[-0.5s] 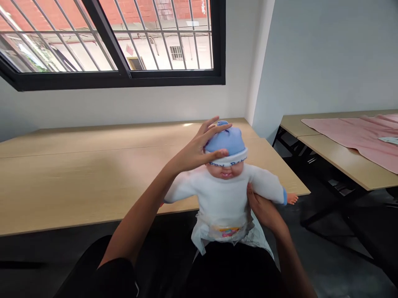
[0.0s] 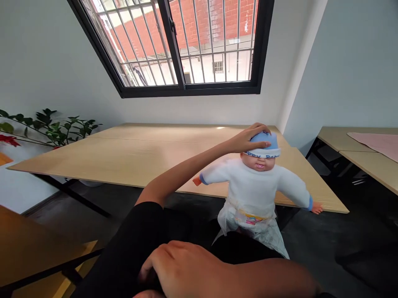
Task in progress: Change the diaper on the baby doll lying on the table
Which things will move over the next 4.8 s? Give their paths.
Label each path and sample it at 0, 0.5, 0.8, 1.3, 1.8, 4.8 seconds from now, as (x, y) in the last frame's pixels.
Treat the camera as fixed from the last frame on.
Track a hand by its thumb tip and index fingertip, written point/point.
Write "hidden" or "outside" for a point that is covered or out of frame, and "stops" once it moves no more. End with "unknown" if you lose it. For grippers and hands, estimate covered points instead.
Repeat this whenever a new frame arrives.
baby doll in white outfit and blue cap: (252, 195) (252, 197) (251, 195) (249, 197) (270, 204) (262, 139)
left hand: (270, 145)/(272, 136) (272, 147)/(272, 138) (265, 145)/(265, 132) (225, 182)/(230, 187) (229, 192)/(229, 185) unknown
right hand: outside/(132, 283) outside/(108, 291) (192, 249)/(188, 233) (274, 179)/(262, 180) (312, 194)/(312, 188) (290, 116)/(266, 120)

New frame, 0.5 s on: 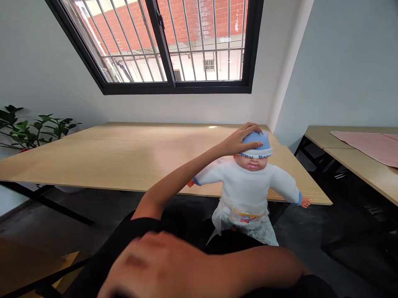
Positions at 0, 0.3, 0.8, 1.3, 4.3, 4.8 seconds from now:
baby doll in white outfit and blue cap: (246, 195) (244, 193) (243, 195) (263, 201) (254, 137) (247, 142)
left hand: (264, 145)/(264, 136) (257, 144)/(257, 130) (219, 181)/(224, 187) (223, 191)/(223, 184) unknown
right hand: outside (185, 252)/(181, 235) (266, 176)/(255, 178) (301, 190)/(301, 184) (280, 115)/(258, 119) unknown

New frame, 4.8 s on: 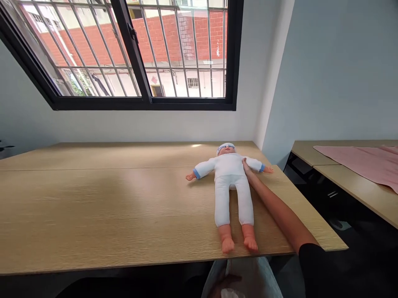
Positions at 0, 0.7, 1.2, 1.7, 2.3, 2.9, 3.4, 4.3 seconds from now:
baby doll in white outfit and blue cap: (240, 171) (232, 172) (231, 172) (230, 174) (231, 174) stops

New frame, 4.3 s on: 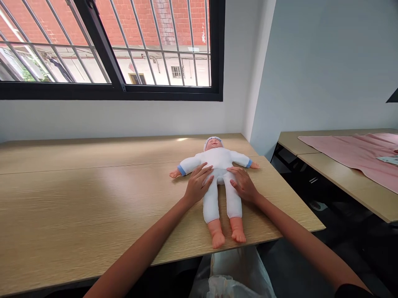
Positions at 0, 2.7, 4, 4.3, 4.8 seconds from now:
white disposable diaper: (228, 288) (242, 276) (344, 176) (269, 171) (262, 183)
right hand: (231, 181)/(225, 170) (253, 287)/(251, 291) (349, 152)/(364, 164) (277, 196)/(277, 187) (276, 208)/(277, 205)

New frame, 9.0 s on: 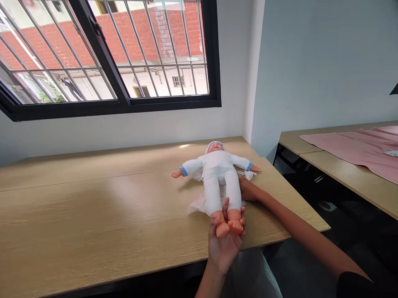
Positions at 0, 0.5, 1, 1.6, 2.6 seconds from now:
left hand: (219, 216)/(228, 198) (224, 210)/(234, 195) (212, 251)/(216, 247) (213, 168)/(215, 171) (217, 176)/(219, 173)

